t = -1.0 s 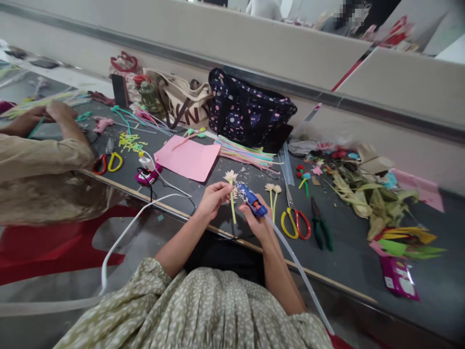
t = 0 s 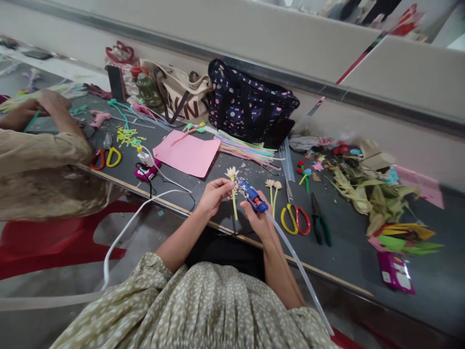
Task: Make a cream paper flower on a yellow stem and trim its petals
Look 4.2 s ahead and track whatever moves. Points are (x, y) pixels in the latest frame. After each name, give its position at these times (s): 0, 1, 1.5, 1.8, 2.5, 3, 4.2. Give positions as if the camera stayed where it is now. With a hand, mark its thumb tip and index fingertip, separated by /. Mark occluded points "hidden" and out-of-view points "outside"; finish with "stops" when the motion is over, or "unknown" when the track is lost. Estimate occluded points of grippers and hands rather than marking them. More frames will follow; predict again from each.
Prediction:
cream paper flower on yellow stem: (233, 190) (232, 189) (224, 187) (215, 184) (212, 186) (213, 185) (226, 186)
blue hot glue gun: (252, 197) (251, 197) (258, 194) (263, 186) (256, 178) stops
left hand: (236, 184)/(233, 187) (235, 183)/(232, 187) (227, 182)/(224, 184) (217, 178)/(214, 180) (214, 181)/(213, 183) (214, 180)/(214, 182) (229, 181)/(226, 183)
right hand: (241, 201)/(250, 205) (239, 203)/(248, 205) (248, 199)/(256, 203) (253, 189)/(258, 190) (251, 182)/(252, 182) (254, 186)/(255, 183) (248, 183)/(251, 183)

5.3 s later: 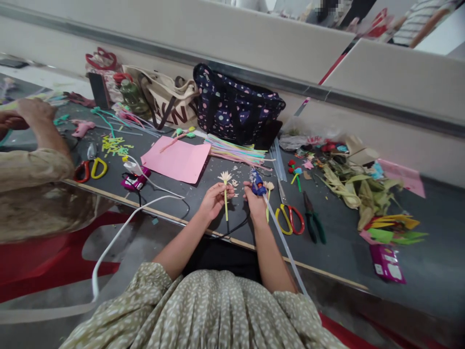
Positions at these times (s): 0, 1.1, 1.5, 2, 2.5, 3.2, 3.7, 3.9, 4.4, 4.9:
cream paper flower on yellow stem: (225, 192) (224, 205) (225, 206) (226, 206) (226, 208) (228, 191) (230, 192) (230, 192) (219, 189) (213, 192)
blue hot glue gun: (257, 183) (257, 181) (255, 182) (255, 184) (254, 184) (269, 182) (262, 187) (262, 186) (270, 187) (264, 194)
left hand: (228, 186)/(225, 188) (232, 200)/(227, 202) (233, 202)/(228, 204) (233, 203)/(230, 205) (232, 204)/(230, 206) (231, 193)/(228, 193) (233, 196)/(230, 194) (233, 196)/(230, 194) (222, 186)/(218, 187) (216, 186)/(213, 187)
right hand: (245, 184)/(247, 184) (243, 189)/(250, 188) (241, 191)/(249, 188) (240, 192)/(248, 189) (240, 193)/(247, 189) (250, 185)/(257, 185) (242, 188)/(248, 187) (243, 187)/(250, 187) (257, 187)/(256, 191) (255, 195)/(254, 197)

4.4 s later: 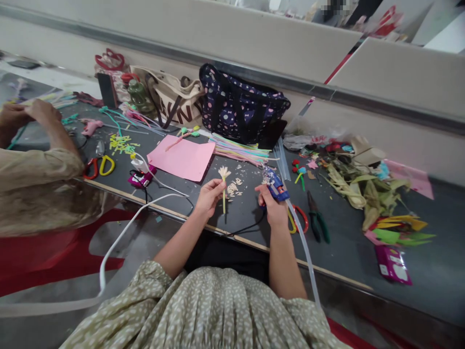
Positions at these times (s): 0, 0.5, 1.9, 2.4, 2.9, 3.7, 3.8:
blue hot glue gun: (275, 185) (268, 192) (247, 198) stops
right hand: (261, 185)/(260, 189) (259, 193)/(259, 195) (236, 201)/(240, 204) stops

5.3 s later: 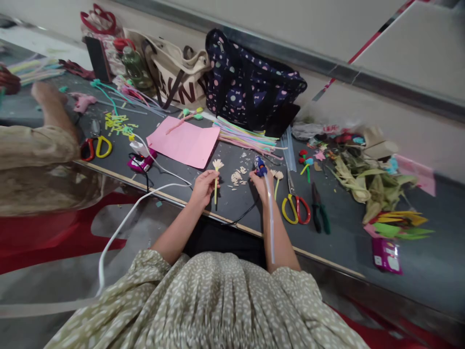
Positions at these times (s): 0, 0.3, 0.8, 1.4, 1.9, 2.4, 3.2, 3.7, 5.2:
cream paper flower on yellow stem: (217, 179) (215, 179) (213, 178) (220, 179) (228, 179) (232, 181) (234, 184) (230, 190) (233, 194)
blue hot glue gun: (260, 168) (255, 164) (251, 165) (250, 166) (255, 169) (259, 173) (271, 171) (266, 171) (260, 173)
left hand: (221, 173)/(217, 175) (219, 173)/(216, 175) (217, 172)/(214, 174) (223, 172)/(221, 174) (231, 173)/(229, 174) (235, 175)/(233, 176) (238, 179)/(234, 181) (241, 187)/(236, 189) (243, 190)/(237, 191)
right hand: (252, 173)/(253, 172) (248, 170)/(250, 167) (247, 172)/(250, 169) (245, 173)/(250, 169) (243, 176)/(247, 175) (245, 178)/(248, 177) (252, 175)/(256, 175) (250, 178)/(255, 177) (247, 181)/(254, 179)

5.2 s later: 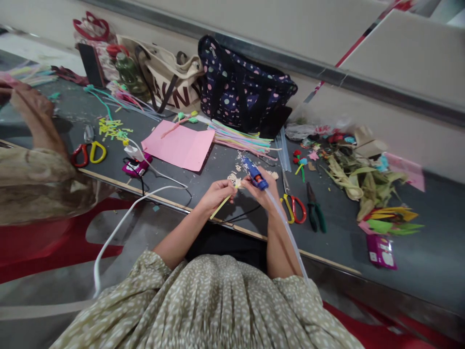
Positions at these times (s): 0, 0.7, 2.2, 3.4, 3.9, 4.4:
cream paper flower on yellow stem: (228, 196) (229, 196) (232, 180) (225, 179) stops
blue hot glue gun: (254, 174) (254, 175) (264, 173) (261, 182) (250, 185) (248, 187)
left hand: (238, 191)/(232, 192) (238, 193)/(233, 194) (233, 182)/(231, 183) (230, 175)/(226, 177) stops
right hand: (241, 183)/(249, 180) (243, 182)/(250, 180) (245, 176)/(250, 178) (249, 182)/(246, 187) (240, 187)/(239, 190) (236, 188)/(237, 192)

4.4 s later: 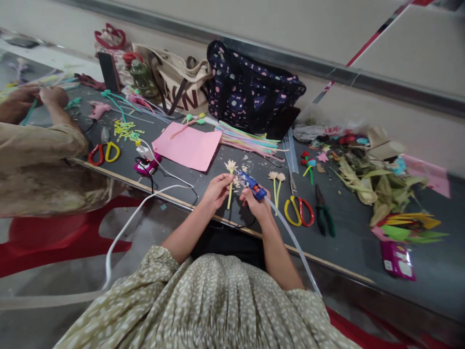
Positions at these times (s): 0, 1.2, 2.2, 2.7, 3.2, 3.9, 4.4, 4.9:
cream paper flower on yellow stem: (231, 181) (232, 182) (231, 182) (224, 179) (214, 178) (212, 178) (217, 178) (231, 181)
blue hot glue gun: (254, 187) (252, 187) (254, 187) (263, 181) (258, 168) (250, 161) (267, 166) (271, 172)
left hand: (235, 176)/(232, 178) (237, 177)/(233, 180) (237, 177)/(231, 180) (229, 174)/(225, 176) (219, 173)/(217, 175) (216, 172)/(215, 175) (222, 174)/(221, 178) (237, 176)/(234, 179)
right hand: (242, 187)/(242, 192) (240, 188)/(242, 191) (240, 189)/(244, 195) (250, 181)/(253, 189) (250, 174)/(252, 173) (245, 169)/(250, 166) (252, 167)/(257, 169) (254, 171)/(258, 172)

